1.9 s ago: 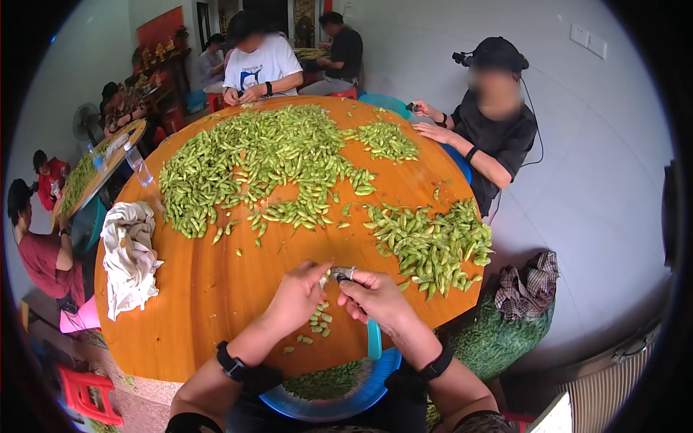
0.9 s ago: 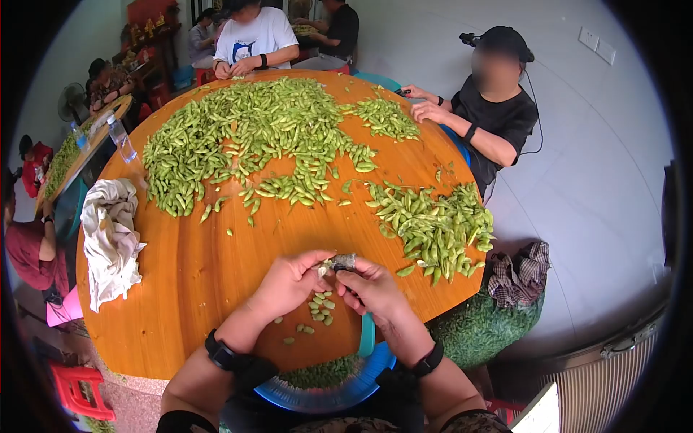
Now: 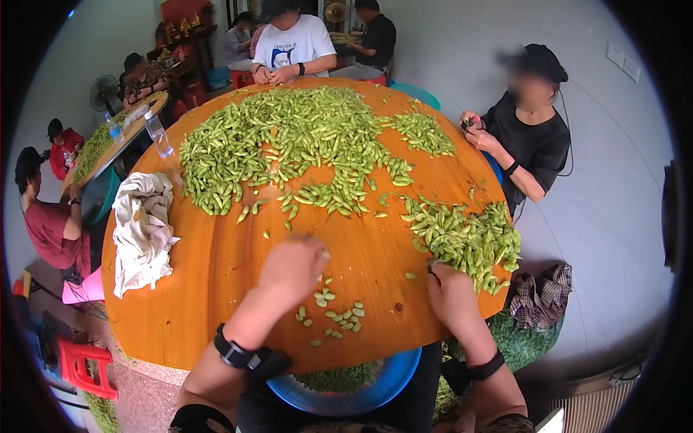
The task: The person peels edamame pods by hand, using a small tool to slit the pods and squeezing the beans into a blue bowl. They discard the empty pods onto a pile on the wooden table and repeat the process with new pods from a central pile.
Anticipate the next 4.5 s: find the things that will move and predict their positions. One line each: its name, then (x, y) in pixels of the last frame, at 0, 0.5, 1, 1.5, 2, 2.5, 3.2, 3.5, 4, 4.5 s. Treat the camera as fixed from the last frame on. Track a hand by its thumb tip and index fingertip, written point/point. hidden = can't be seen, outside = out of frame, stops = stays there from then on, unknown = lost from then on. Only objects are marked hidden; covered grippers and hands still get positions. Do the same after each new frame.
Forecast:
small knife with teal handle: (435, 276) (446, 330) (396, 339) (384, 340) (386, 337) (381, 338) (386, 338) (386, 336) (449, 262) (441, 325)
left hand: (320, 256)/(318, 252) (293, 218)/(286, 212) (351, 289)/(363, 270) (347, 288)/(357, 273) (347, 273)/(356, 267) (347, 271)/(359, 280) (343, 275)/(344, 270) (347, 281)/(351, 274) (363, 260)/(363, 252) (388, 243)/(394, 239)
right hand: (435, 278)/(430, 271) (421, 280)/(417, 277) (372, 288)/(368, 297) (367, 287)/(361, 288) (363, 281)/(358, 281) (364, 282)/(357, 279) (361, 277)/(355, 270) (358, 285)/(352, 280) (448, 271)/(450, 272) (423, 275)/(417, 276)

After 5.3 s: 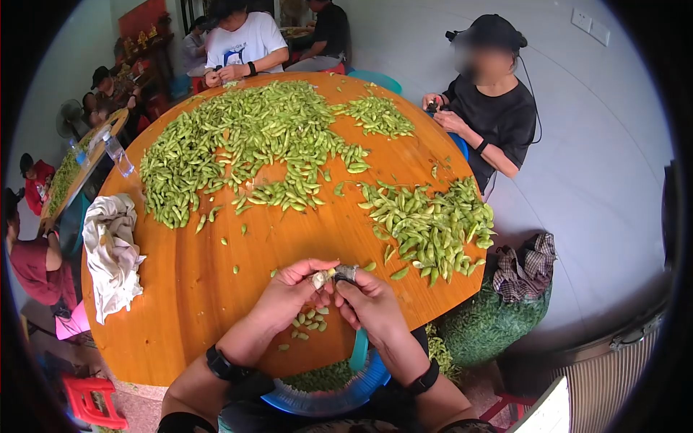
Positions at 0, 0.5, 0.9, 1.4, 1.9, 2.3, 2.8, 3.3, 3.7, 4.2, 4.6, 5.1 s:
small knife with teal handle: (361, 340) (364, 342) (367, 341) (398, 327) (434, 315) (434, 314) (434, 317) (355, 343) (341, 335) (340, 335) (347, 335) (373, 353)
green edamame pod: (329, 273) (327, 280) (327, 277) (367, 265) hidden hidden hidden hidden hidden hidden hidden hidden
green edamame pod: hidden hidden hidden hidden hidden hidden hidden (307, 268) (294, 271) (298, 276) (300, 277) (314, 286)
left hand: (325, 280)/(335, 265) (319, 287)/(332, 271) (326, 284)/(334, 277) (312, 293)/(328, 282) (247, 279)/(248, 268) (238, 255)/(239, 250) (241, 222)/(243, 212) (305, 279)/(312, 260) (290, 279)/(296, 253) (290, 286)/(294, 255) (298, 287)/(306, 265) (301, 291)/(304, 278)
right hand: (341, 284)/(334, 286) (340, 287)/(333, 290) (338, 287)/(331, 287) (376, 275)/(371, 278) (421, 266)/(417, 270) (422, 267)/(419, 273) (419, 270)/(417, 274) (318, 286)/(315, 286) (309, 283)/(305, 286) (307, 282)/(304, 286) (315, 282)/(311, 286) (329, 295)/(326, 285)

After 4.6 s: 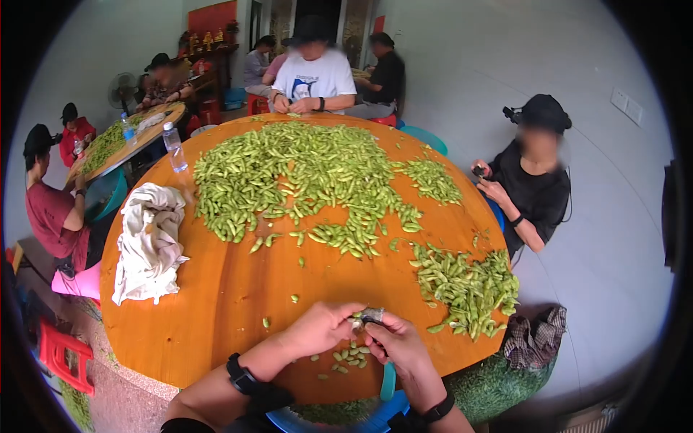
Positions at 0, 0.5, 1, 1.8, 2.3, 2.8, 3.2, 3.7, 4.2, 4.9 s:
small knife with teal handle: (389, 373) (407, 391) (448, 370) (394, 380) (396, 377) (413, 384) (451, 373) (426, 371) (408, 385) (402, 383)
green edamame pod: (356, 317) (367, 327) hidden hidden hidden hidden hidden hidden hidden hidden
green edamame pod: hidden hidden hidden hidden hidden hidden hidden (397, 307) (387, 330) (377, 324)
left hand: (352, 325)/(364, 308) (353, 329)/(359, 318) (351, 257)/(356, 255) (357, 331)/(371, 306) (360, 325)/(372, 317) (356, 322)/(363, 319) (372, 255)/(376, 253) (390, 319)/(395, 306) (376, 338)/(382, 321) (372, 325)/(374, 319)
right hand: (369, 323)/(365, 326) (379, 337)/(378, 327) (435, 322)/(433, 317) (377, 332)/(372, 334) (378, 329)/(371, 329) (387, 338)/(383, 340) (438, 330)/(436, 330) (407, 326)/(405, 335) (393, 337)/(389, 341) (384, 337)/(381, 338)

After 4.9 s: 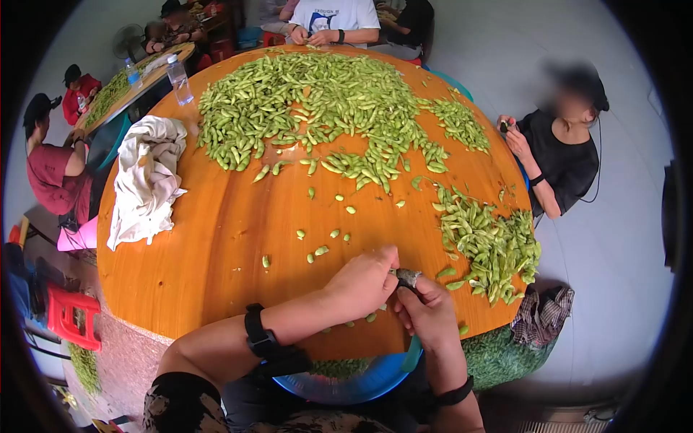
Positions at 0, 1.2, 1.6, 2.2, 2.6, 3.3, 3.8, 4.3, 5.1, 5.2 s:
small knife with teal handle: (414, 346) (456, 333) (456, 336) (422, 348) (419, 350) (400, 350) (411, 363) (410, 305) (397, 350) (397, 351)
green edamame pod: hidden hidden (321, 202) (394, 278) (393, 275) (379, 275) (386, 284) (392, 283) stops
left hand: (387, 273)/(389, 266) (309, 185)/(302, 182) (325, 207)/(320, 202) (387, 278)/(396, 271) (389, 282)/(396, 271) (364, 271)/(376, 266) (375, 282)/(382, 280) (384, 276)/(390, 270) (383, 281)/(386, 275) (387, 293)/(387, 289)
right hand: (400, 289)/(396, 290) (458, 277)/(453, 283) (453, 281)/(446, 280) (407, 292)/(398, 292) (403, 288)/(395, 282) (388, 290)/(383, 281) (396, 301)/(392, 291) (397, 299)/(400, 290) (391, 287)/(390, 293) (393, 291)/(393, 294)

